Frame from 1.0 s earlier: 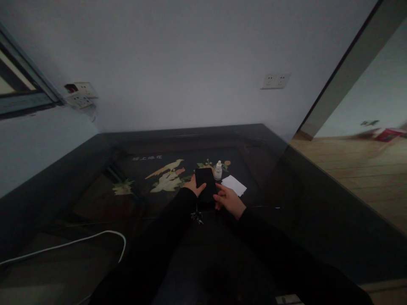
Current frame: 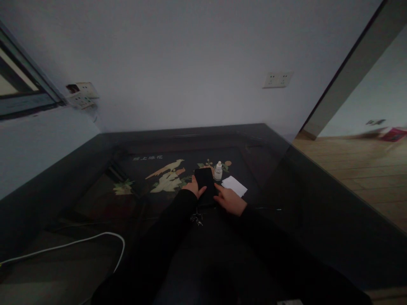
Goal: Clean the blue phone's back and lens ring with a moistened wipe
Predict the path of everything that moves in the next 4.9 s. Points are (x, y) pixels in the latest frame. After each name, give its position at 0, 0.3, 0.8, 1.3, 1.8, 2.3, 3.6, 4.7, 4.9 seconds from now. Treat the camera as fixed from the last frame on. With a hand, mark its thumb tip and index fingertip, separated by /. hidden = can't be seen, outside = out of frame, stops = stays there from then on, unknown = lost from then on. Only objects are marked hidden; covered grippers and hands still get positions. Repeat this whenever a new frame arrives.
white wipe: (235, 186) (233, 187) (222, 190) stops
left hand: (206, 186)/(192, 175) (197, 190)/(194, 179) (198, 202)/(197, 186) (196, 200)/(195, 184) (163, 178)/(166, 179) (173, 182)/(174, 176) (204, 209)/(193, 183) stops
right hand: (216, 196)/(213, 183) (241, 188)/(231, 184) (224, 201)/(218, 194) (222, 199)/(217, 191) (259, 174)/(256, 175) (255, 175)/(251, 176) (217, 190)/(212, 181) stops

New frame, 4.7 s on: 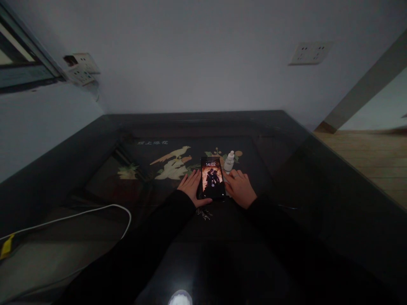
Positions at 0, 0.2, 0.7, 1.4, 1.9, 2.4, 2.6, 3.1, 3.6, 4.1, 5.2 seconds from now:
dark blue smartphone: (212, 177) (212, 177) (212, 177) (212, 177) (206, 178) (210, 180) (210, 178) (225, 189) stops
black phone case with charm: (212, 179) (212, 179) (212, 179) (212, 178) (206, 179) (210, 181) (210, 180) (225, 190) stops
left hand: (210, 201)/(201, 172) (210, 201)/(201, 173) (210, 201)/(201, 172) (207, 178)/(202, 171) (200, 175)/(197, 170) (203, 185)/(198, 175) (203, 187)/(196, 170) (203, 194)/(208, 182) (203, 199)/(202, 179) (201, 198)/(200, 177) (201, 201)/(205, 184)
right hand: (225, 183)/(221, 172) (226, 183)/(221, 172) (225, 183)/(221, 172) (221, 187)/(217, 178) (227, 184)/(221, 176) (216, 207)/(215, 200) (228, 197)/(225, 193) (249, 180)/(245, 181) (251, 178)/(248, 176) (249, 178)/(245, 176) (248, 179)/(245, 182)

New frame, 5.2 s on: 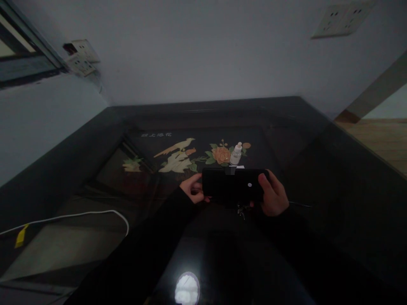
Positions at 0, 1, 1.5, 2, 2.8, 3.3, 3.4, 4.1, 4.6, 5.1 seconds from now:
dark blue smartphone: (233, 185) (234, 185) (231, 190) (232, 189) (232, 189) (232, 190) (232, 190) (233, 184) (224, 191) (229, 181)
black phone case with charm: (233, 186) (235, 185) (231, 191) (232, 190) (232, 190) (232, 191) (232, 191) (233, 186) (224, 191) (228, 183)
left hand: (205, 196)/(209, 178) (205, 200)/(208, 179) (201, 185)/(207, 174) (201, 189)/(206, 179) (200, 188)/(206, 180) (203, 185)/(205, 180) (203, 185)/(204, 180) (206, 200)/(207, 168) (200, 193)/(203, 169) (203, 183)/(199, 171)
right hand: (259, 174)/(254, 176) (259, 172)/(256, 177) (254, 175)/(252, 181) (252, 176)/(251, 182) (253, 175)/(252, 181) (254, 175)/(252, 179) (254, 175)/(252, 179) (256, 170)/(252, 177) (247, 182)/(240, 178) (252, 177)/(249, 172)

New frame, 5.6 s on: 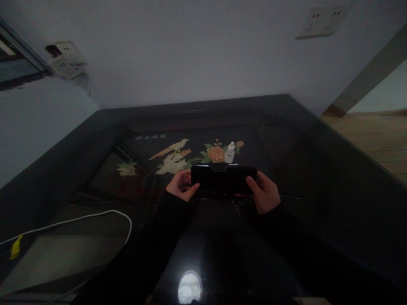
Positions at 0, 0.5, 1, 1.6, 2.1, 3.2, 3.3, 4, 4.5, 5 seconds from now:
dark blue smartphone: (223, 180) (226, 182) (224, 182) (223, 187) (216, 263) (188, 179) (181, 177) (186, 181) (190, 178) (190, 173)
black phone case with charm: (223, 181) (225, 182) (224, 181) (224, 183) (215, 188) (231, 180) (227, 179) (214, 184) (213, 177) (212, 177)
left hand: (200, 184)/(191, 173) (199, 182)/(191, 177) (198, 183)/(190, 178) (207, 199)/(196, 174) (216, 221)/(225, 206) (173, 166)/(181, 156) (171, 163)/(170, 155) (186, 172)/(177, 159) (187, 170)/(180, 159) (187, 169)/(183, 157)
right hand: (246, 177)/(244, 172) (249, 178)/(247, 175) (247, 179)/(249, 178) (247, 176)/(246, 175) (233, 193)/(234, 187) (240, 183)/(248, 169) (239, 182)/(246, 171) (220, 207)/(218, 189) (215, 199)/(217, 190) (218, 196)/(219, 192)

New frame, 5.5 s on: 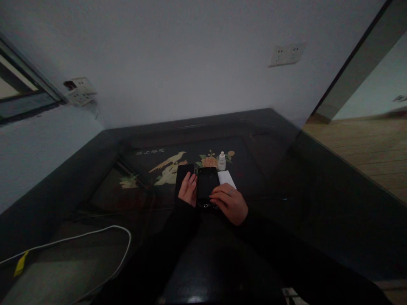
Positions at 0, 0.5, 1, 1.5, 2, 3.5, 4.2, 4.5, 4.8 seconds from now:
small white bottle cap: (222, 155) (222, 155) (222, 154) (222, 153) (221, 153) (226, 163) (225, 142) (221, 149) (221, 154)
left hand: (193, 182)/(189, 173) (202, 192)/(205, 179) (224, 164)/(216, 156) (226, 163)/(219, 161) stops
right hand: (212, 199)/(208, 200) (208, 201)/(207, 201) (220, 154)/(224, 148) (219, 155)/(219, 148) (217, 155)/(218, 154) (223, 165)/(222, 165) (225, 139)/(222, 139) (220, 148)/(219, 146) (219, 154)/(219, 155)

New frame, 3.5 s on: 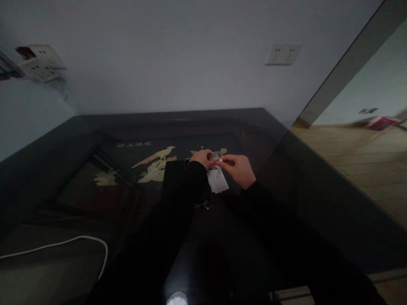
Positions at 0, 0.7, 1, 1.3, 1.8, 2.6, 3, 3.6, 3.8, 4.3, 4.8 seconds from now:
black phone case with charm: hidden hidden hidden hidden hidden (198, 181) (198, 181) (197, 185) (197, 185) (200, 188) (204, 192)
white wipe: (218, 180) (218, 180) (218, 180) (218, 180) (218, 180) (226, 189) (230, 194) (234, 187) (231, 188) (211, 187) (200, 200)
small white bottle cap: (220, 160) (221, 137) (216, 145) (214, 151) stops
left hand: (218, 162)/(213, 158) (218, 162)/(213, 158) (218, 162)/(213, 158) (218, 161)/(213, 157) (218, 162)/(214, 158) (192, 167)/(192, 159) (190, 175)/(185, 168) (189, 175)/(186, 166) (191, 175)/(189, 167) unknown
right hand: (217, 163)/(216, 163) (221, 134)/(218, 135) (214, 144)/(213, 142) (212, 151)/(212, 152) (222, 152)/(230, 158) (222, 186)/(223, 176) (230, 189)/(224, 177) (235, 181)/(228, 175) (231, 185)/(227, 173) (222, 190)/(211, 188) (205, 205)/(190, 200)

